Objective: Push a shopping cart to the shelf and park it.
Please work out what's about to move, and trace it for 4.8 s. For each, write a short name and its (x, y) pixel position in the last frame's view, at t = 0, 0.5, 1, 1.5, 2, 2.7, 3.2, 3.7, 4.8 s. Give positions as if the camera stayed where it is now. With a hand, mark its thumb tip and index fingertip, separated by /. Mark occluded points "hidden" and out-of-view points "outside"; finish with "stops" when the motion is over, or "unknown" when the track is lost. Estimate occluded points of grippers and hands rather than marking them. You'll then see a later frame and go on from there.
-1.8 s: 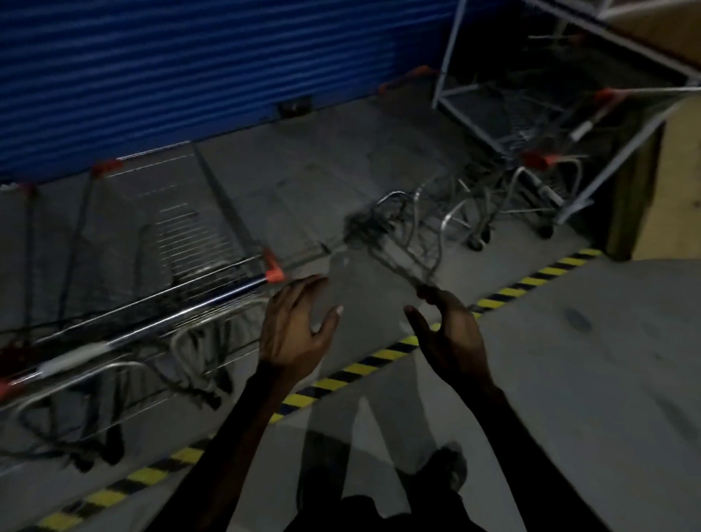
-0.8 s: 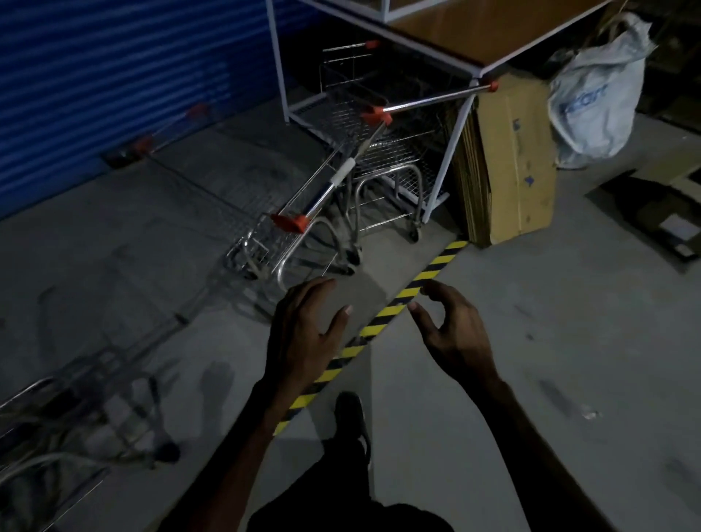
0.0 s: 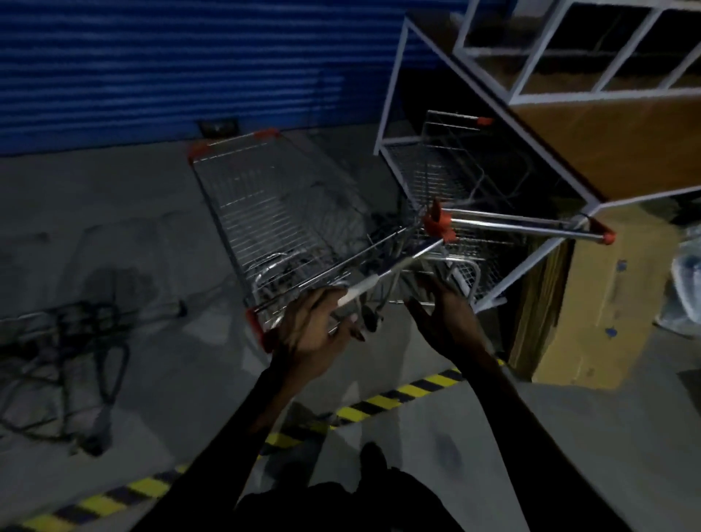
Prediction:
shopping cart with white handle label: (301, 236) (294, 235) (277, 239) (218, 283) (149, 364) outside outside outside (10, 305)
left hand: (350, 313)/(346, 290) (339, 315)/(318, 310) (263, 336)/(223, 346) (103, 426)/(81, 407) outside outside outside outside outside
right hand: (405, 294)/(416, 276) (387, 278)/(390, 267) (324, 323)/(350, 322) (171, 434)/(233, 412) outside outside outside outside outside/(11, 444)

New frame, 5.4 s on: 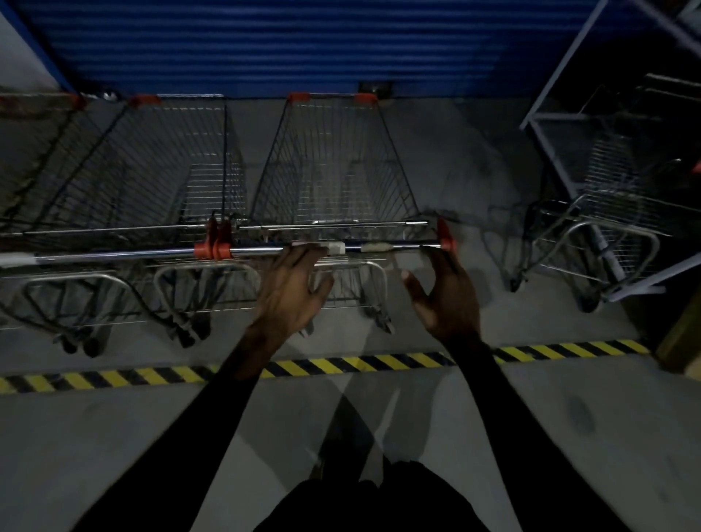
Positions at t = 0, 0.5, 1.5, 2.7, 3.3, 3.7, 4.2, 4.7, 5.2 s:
shopping cart with plain chrome handle: (630, 181) (630, 181) (630, 181) (645, 166) (637, 197) (630, 222) (569, 267) (528, 322) (522, 322)
left hand: (331, 270)/(324, 250) (491, 328)/(483, 302) outside outside unknown
right hand: (404, 270)/(421, 249) (573, 355)/(594, 339) outside outside unknown

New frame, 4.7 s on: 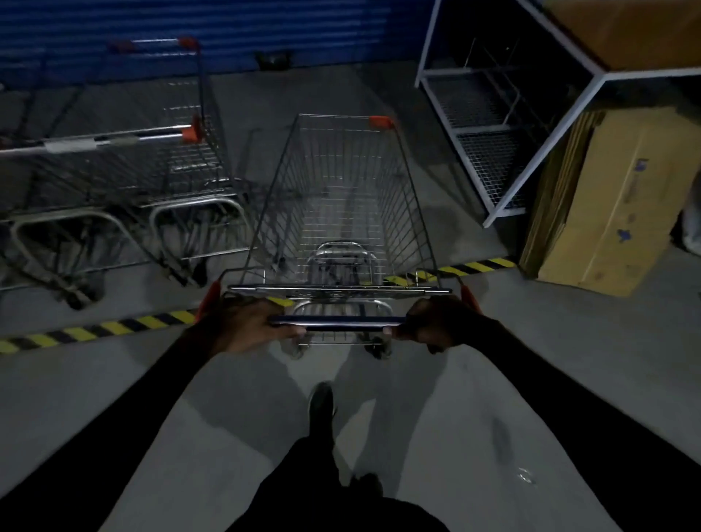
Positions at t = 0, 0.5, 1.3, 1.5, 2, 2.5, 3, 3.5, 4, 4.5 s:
shopping cart with plain chrome handle: (345, 225) (333, 215) (297, 82) (294, 77) (286, 68) (285, 67) (290, 69) (294, 69) stops
left hand: (304, 325)/(285, 326) (312, 332)/(274, 335) (298, 144)/(275, 166) (294, 134)/(272, 151) (282, 127)/(256, 149) (284, 128)/(260, 148) (282, 142)/(270, 128) (288, 150)/(266, 123) (284, 160)/(258, 112) (273, 164)/(253, 115)
right hand: (382, 326)/(425, 347) (385, 331)/(420, 319) (349, 145)/(378, 160) (348, 139)/(369, 146) (336, 135)/(361, 137) (331, 124)/(359, 132) (339, 136)/(351, 125) (356, 136)/(362, 117) (359, 147)/(363, 118) (353, 142)/(354, 114)

